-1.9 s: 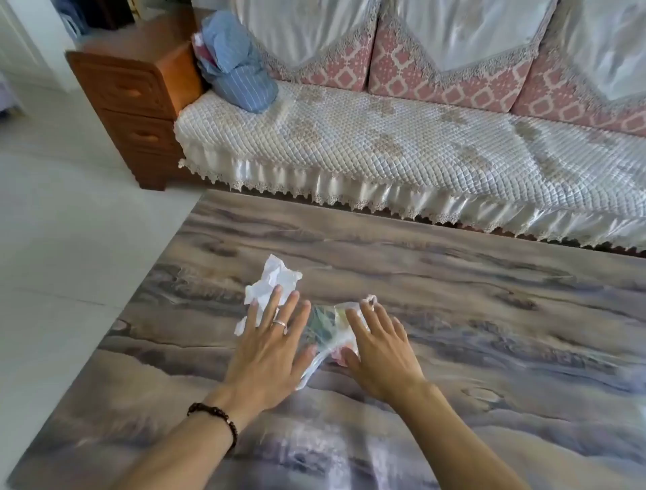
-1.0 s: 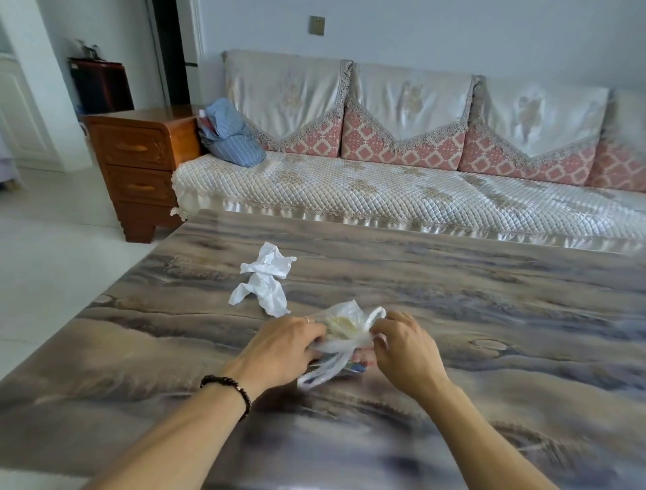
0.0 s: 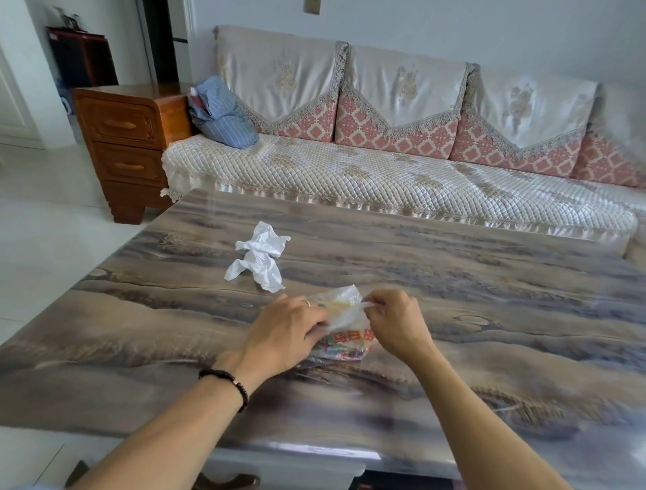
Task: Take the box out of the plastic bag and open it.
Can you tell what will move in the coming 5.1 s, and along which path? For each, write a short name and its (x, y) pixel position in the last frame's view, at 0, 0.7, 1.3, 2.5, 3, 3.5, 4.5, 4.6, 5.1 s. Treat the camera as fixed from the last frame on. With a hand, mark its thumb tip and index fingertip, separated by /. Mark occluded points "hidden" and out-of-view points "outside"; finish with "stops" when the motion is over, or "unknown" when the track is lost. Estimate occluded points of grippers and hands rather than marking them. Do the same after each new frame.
clear plastic bag with red print: (341, 325) (332, 328) (319, 341) (228, 300) (158, 278) stops
white cardboard box base: hidden hidden (324, 331) (303, 292) (288, 299) (279, 333) (275, 327) (279, 323) (273, 323)
yellow-green printed box lid: (340, 321) (340, 321) (326, 324) (312, 283) (301, 290) (294, 321) (313, 283) (314, 283) (306, 264)
left hand: (325, 331)/(327, 323) (326, 317)/(295, 336) (313, 357)/(297, 304) (267, 341)/(262, 308) (184, 303)/(186, 293) (267, 348)/(252, 298) (266, 346)/(250, 293) (286, 353)/(254, 293) (270, 347)/(251, 287)
right hand: (375, 307)/(365, 311) (353, 324)/(334, 326) (321, 346)/(324, 308) (323, 272)/(325, 276) (307, 278)/(308, 278) (284, 302)/(302, 286) (326, 268)/(326, 282) (328, 269)/(330, 278) (329, 264)/(325, 270)

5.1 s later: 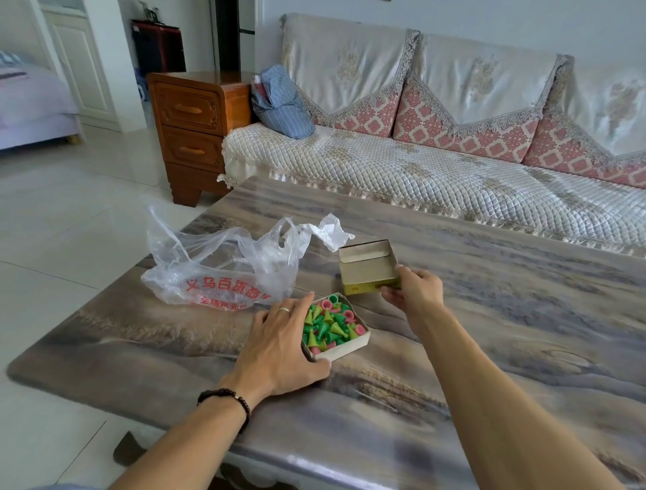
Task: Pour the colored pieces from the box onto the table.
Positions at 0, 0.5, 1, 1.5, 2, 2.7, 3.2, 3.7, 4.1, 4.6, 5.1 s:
white cardboard box base: (334, 329) (343, 340) (331, 345) (337, 340) (344, 338) (335, 344) (339, 339) (344, 339) (343, 338) (325, 344) (343, 338)
yellow-green printed box lid: (367, 267) (351, 267) stops
bunch of colored plastic game pieces: (332, 323) (341, 334) (325, 338) (333, 331) (345, 333) (327, 336) (336, 333) (345, 334) (341, 333) (321, 333) (344, 333)
left hand: (330, 357)/(313, 286) (342, 373)/(327, 293) (343, 371)/(317, 294) (341, 369)/(322, 298) (343, 369)/(321, 298) (342, 369)/(323, 301) (342, 369)/(322, 300) (342, 368)/(320, 297) (343, 372)/(311, 292) (334, 371)/(314, 295) (335, 368)/(319, 295)
right hand: (397, 270)/(392, 276) (371, 284)/(372, 280) (317, 316)/(333, 310) (337, 296)/(348, 316) (374, 293)/(381, 307) (326, 314)/(335, 312) (343, 288)/(353, 312) (385, 289)/(388, 305) (352, 292)/(353, 289) (317, 315)/(329, 317) (362, 276)/(364, 287)

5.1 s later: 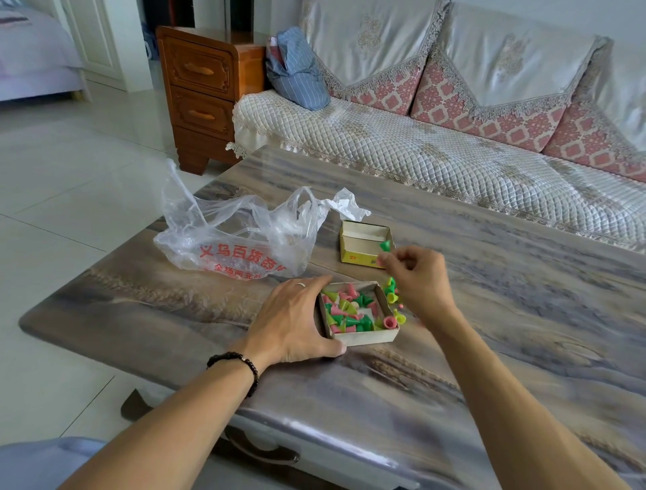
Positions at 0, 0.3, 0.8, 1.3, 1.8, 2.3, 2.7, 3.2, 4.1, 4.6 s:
white cardboard box base: (357, 315) (358, 314) (353, 319) (344, 319) (358, 315) (359, 314) (343, 318) (345, 317) (354, 315) (358, 313)
bunch of colored plastic game pieces: (358, 310) (373, 303) (350, 313) (416, 294) (395, 301) (395, 295) (419, 292) (417, 292) (422, 281) (428, 283)
right hand: (380, 254)/(382, 266) (405, 279)/(410, 285) (349, 291)/(354, 285) (340, 289)/(349, 296) (391, 252)/(393, 276) (390, 280)/(389, 282) (335, 304)/(329, 288) (343, 291)/(351, 296) (351, 321)/(344, 290) (368, 291)/(358, 292)

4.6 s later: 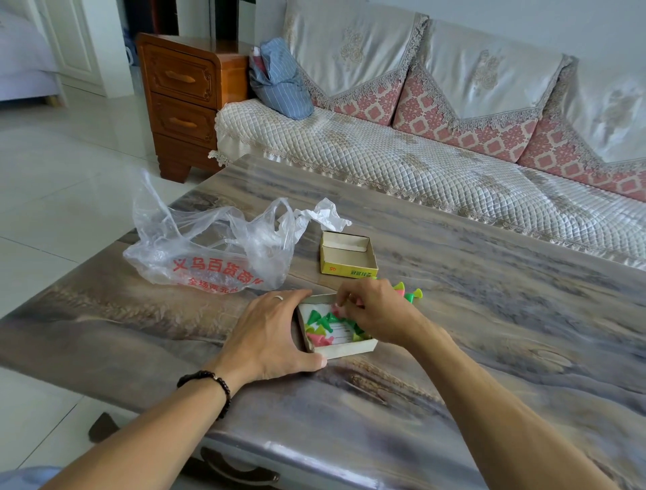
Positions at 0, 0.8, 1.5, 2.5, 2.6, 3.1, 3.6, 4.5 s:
bunch of colored plastic game pieces: (406, 294) (397, 329) (398, 308) (390, 287) (393, 288) (386, 311) (392, 293) (387, 313)
small white paper slip: (339, 326) (339, 326) (339, 326) (339, 326) (339, 326) (339, 326) (369, 315) (405, 301)
left hand: (327, 360)/(312, 286) (329, 359)/(314, 286) (330, 358)/(315, 285) (329, 359)/(313, 284) (330, 358)/(314, 285) (330, 358)/(315, 283) (330, 356)/(325, 293) (330, 358)/(315, 284)
right hand: (346, 303)/(337, 304) (338, 320)/(329, 298) (345, 312)/(329, 300) (342, 327)/(328, 319) (343, 325)/(331, 320) (390, 304)/(381, 298) (317, 339)/(304, 318) (394, 284)/(394, 281)

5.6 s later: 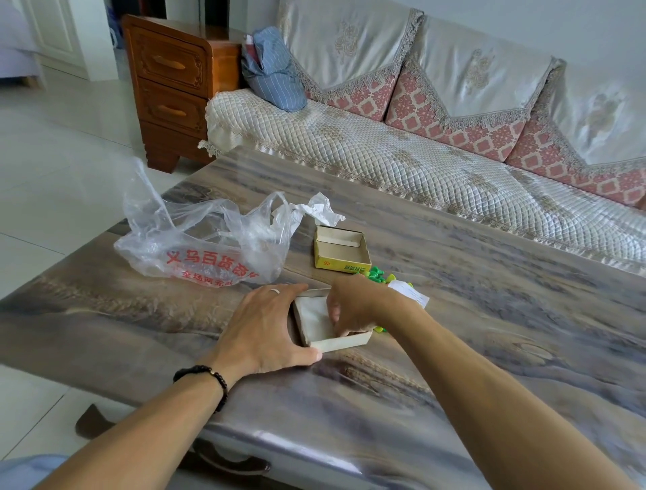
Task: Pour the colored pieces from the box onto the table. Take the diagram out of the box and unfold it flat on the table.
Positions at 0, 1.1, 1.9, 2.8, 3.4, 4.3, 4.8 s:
white cardboard box base: (329, 321) (316, 309) (318, 306) (299, 292) (295, 290) stops
bunch of colored plastic game pieces: (382, 280) (376, 280) (406, 317) stops
Chinese checkers diagram sheet: (317, 317) (308, 302) (315, 304) (342, 270) (477, 277) outside outside
left hand: (324, 351)/(315, 281) (317, 344)/(304, 271) (315, 340)/(301, 268) (302, 323)/(286, 272) (422, 292)/(428, 253) (561, 287)/(554, 307) outside
right hand: (339, 330)/(336, 324) (315, 324)/(309, 307) (323, 304)/(319, 281) (357, 255)/(351, 257) (495, 267)/(489, 273) outside outside

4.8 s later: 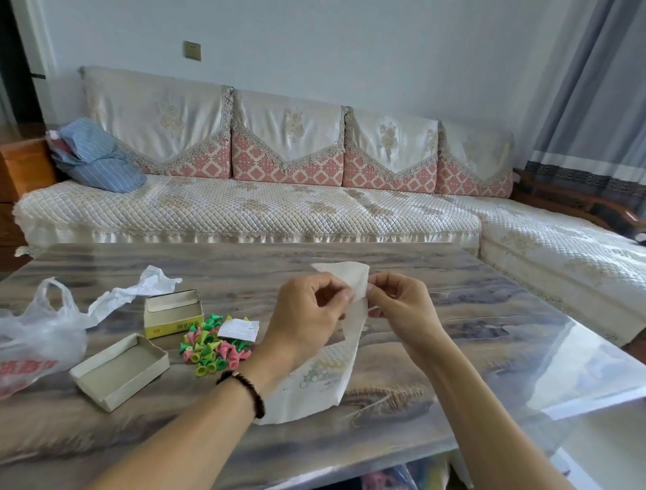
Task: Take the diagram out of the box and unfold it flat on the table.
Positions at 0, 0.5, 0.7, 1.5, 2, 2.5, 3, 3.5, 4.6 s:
Chinese checkers diagram sheet: (325, 359) (331, 373) (332, 376) (354, 355) (331, 331) (344, 356) (359, 389) (365, 360) (368, 374)
left hand: (349, 290)/(351, 299) (355, 292)/(356, 298) (352, 295)/(354, 302) (334, 293)/(340, 298) (231, 271)/(237, 270) (254, 252)/(248, 262) (373, 304)/(367, 316) (304, 271)/(304, 287) (319, 312)/(311, 315)
right hand: (364, 287)/(359, 290) (366, 297)/(362, 300) (366, 301)/(363, 304) (408, 297)/(406, 300) (424, 278)/(417, 281) (425, 238)/(395, 266) (396, 257)/(386, 256) (422, 295)/(424, 310) (380, 298)/(371, 301)

